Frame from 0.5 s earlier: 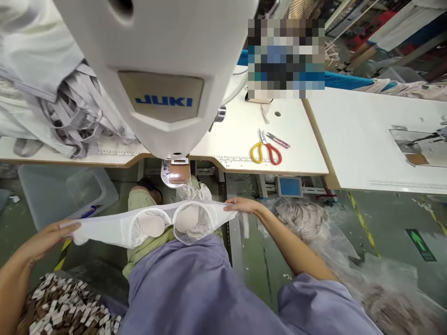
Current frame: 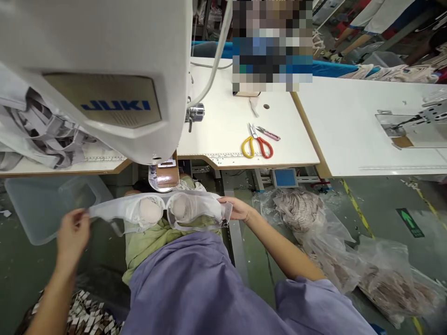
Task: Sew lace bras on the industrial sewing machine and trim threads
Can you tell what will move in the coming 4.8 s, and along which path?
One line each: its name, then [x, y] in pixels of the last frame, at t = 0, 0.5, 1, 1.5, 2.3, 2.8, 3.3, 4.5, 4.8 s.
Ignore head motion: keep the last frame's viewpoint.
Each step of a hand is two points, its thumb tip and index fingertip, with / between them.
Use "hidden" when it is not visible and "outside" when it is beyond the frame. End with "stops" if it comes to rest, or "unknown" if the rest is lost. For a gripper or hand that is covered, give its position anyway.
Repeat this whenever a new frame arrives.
white lace bra: [166, 208] [168, 211] [160, 208] [159, 208] [160, 206] [156, 208] [156, 207] [160, 206] [160, 207]
red and yellow scissors: [256, 143] [256, 143] [256, 143] [256, 143] [253, 141] [238, 229] [199, 237] [198, 236] [202, 237]
left hand: [95, 212]/[95, 214] [187, 227]/[192, 227] [177, 224]/[182, 227] [175, 222]/[181, 224] [172, 214]/[174, 218] [171, 217]/[174, 222] [172, 222]/[176, 223] [173, 225]/[176, 224] [171, 230]/[175, 230]

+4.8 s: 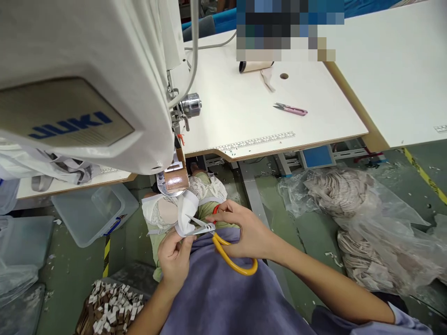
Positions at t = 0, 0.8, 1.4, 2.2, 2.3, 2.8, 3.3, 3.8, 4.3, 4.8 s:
red and yellow scissors: [223, 240] [219, 247] [232, 235] [240, 220] [241, 193] [244, 137] stops
pink thread snips: [291, 110] [291, 110] [291, 110] [291, 110] [291, 110] [285, 100] [211, 212] [181, 217] [184, 216] [201, 215]
left hand: [189, 234]/[193, 233] [191, 239]/[194, 236] [184, 236]/[187, 235] [181, 227]/[183, 228] [180, 229]/[177, 223] [165, 214]/[166, 217] [169, 207]/[171, 206] [171, 209]/[174, 208] [174, 209]/[177, 210] [174, 211]/[177, 213]
right hand: [218, 243]/[205, 219] [216, 253]/[201, 226] [227, 236]/[215, 216] [234, 218]/[224, 199] [238, 194]/[232, 175] [285, 107]/[280, 105] [215, 209]/[214, 213] [181, 220]/[181, 223] [183, 216]/[183, 222] [193, 218]/[195, 218]

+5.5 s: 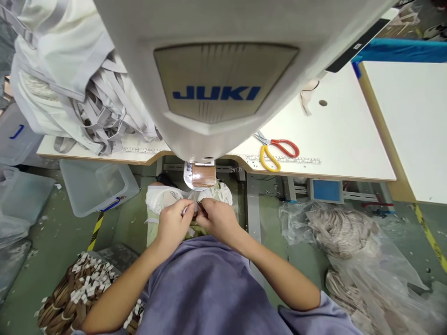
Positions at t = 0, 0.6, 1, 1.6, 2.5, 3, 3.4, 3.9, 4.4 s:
white lace bra: [180, 203] [182, 202] [183, 203] [182, 209] [191, 223] [185, 216] [184, 235] [199, 213] [184, 194]
pink thread snips: [203, 209] [206, 210] [227, 210] [318, 159] [319, 138] stops
left hand: [192, 205]/[194, 205] [193, 203]/[194, 205] [193, 204]/[194, 208] [191, 210]/[189, 214] [171, 194]/[175, 191] [178, 226]/[181, 203] unknown
right hand: [201, 212]/[204, 216] [198, 210]/[200, 212] [214, 207]/[217, 210] [302, 163]/[301, 167] [225, 223]/[225, 227] [224, 221]/[217, 221] [211, 240]/[208, 237] [218, 213]/[209, 216] [211, 171]/[210, 169]

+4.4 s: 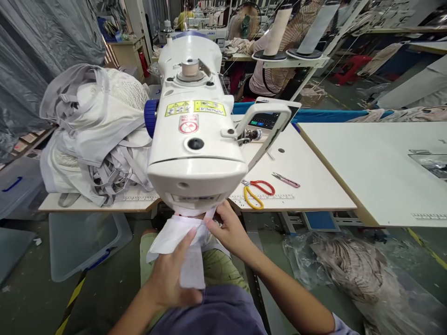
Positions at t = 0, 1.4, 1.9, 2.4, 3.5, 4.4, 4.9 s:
white lace bra: [185, 242] [182, 231] [182, 233] [179, 232] [184, 229] [232, 252] [219, 256]
left hand: [202, 296]/[192, 230] [205, 261]/[193, 220] [204, 256]/[194, 221] [198, 253]/[187, 221] [202, 251]/[182, 217] [207, 283]/[214, 260] [216, 268]/[217, 272]
right hand: [206, 218]/[205, 216] [198, 195]/[199, 195] [198, 196]/[196, 190] [206, 195]/[205, 194] [210, 221]/[212, 220] [234, 246]/[229, 256] [226, 273]/[231, 278]

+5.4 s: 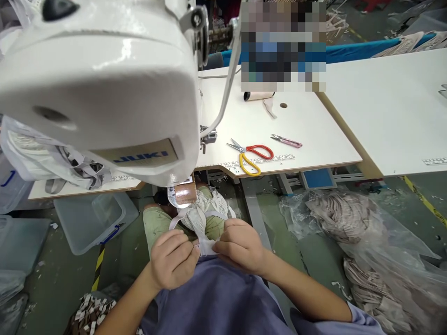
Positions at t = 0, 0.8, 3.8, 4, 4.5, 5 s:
white lace bra: [199, 228] [200, 234] [200, 219] stops
bundle of white lace bras: hidden hidden [114, 248] [138, 246] [154, 244] [162, 240]
left hand: [194, 245]/[199, 256] [193, 249]/[198, 259] [56, 267]/[83, 243] [125, 263]/[123, 249] [138, 259]/[135, 243] [160, 265]/[140, 234]
right hand: [217, 247]/[210, 255] [204, 247]/[194, 243] [61, 316]/[72, 265] [121, 275]/[117, 264] [149, 257]/[150, 256] unknown

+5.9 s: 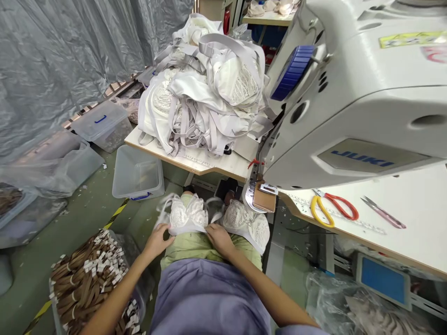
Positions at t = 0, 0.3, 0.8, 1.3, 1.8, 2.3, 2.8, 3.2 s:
white lace bra: [189, 215] [186, 215] [237, 256] [217, 230] [232, 223] [243, 226] [242, 223] [255, 229]
left hand: [173, 237]/[174, 227] [169, 223]/[171, 211] [150, 218]/[152, 217] [194, 214]/[196, 220] [224, 225]/[224, 229] [230, 228]/[231, 234] [231, 225]/[231, 230] [238, 223]/[232, 231]
right hand: [206, 229]/[205, 231] [193, 229]/[193, 228] [273, 251]/[276, 254] [223, 241]/[226, 212] [227, 218]/[224, 226] [239, 222]/[232, 228] [243, 227]/[250, 214] [290, 210]/[283, 214]

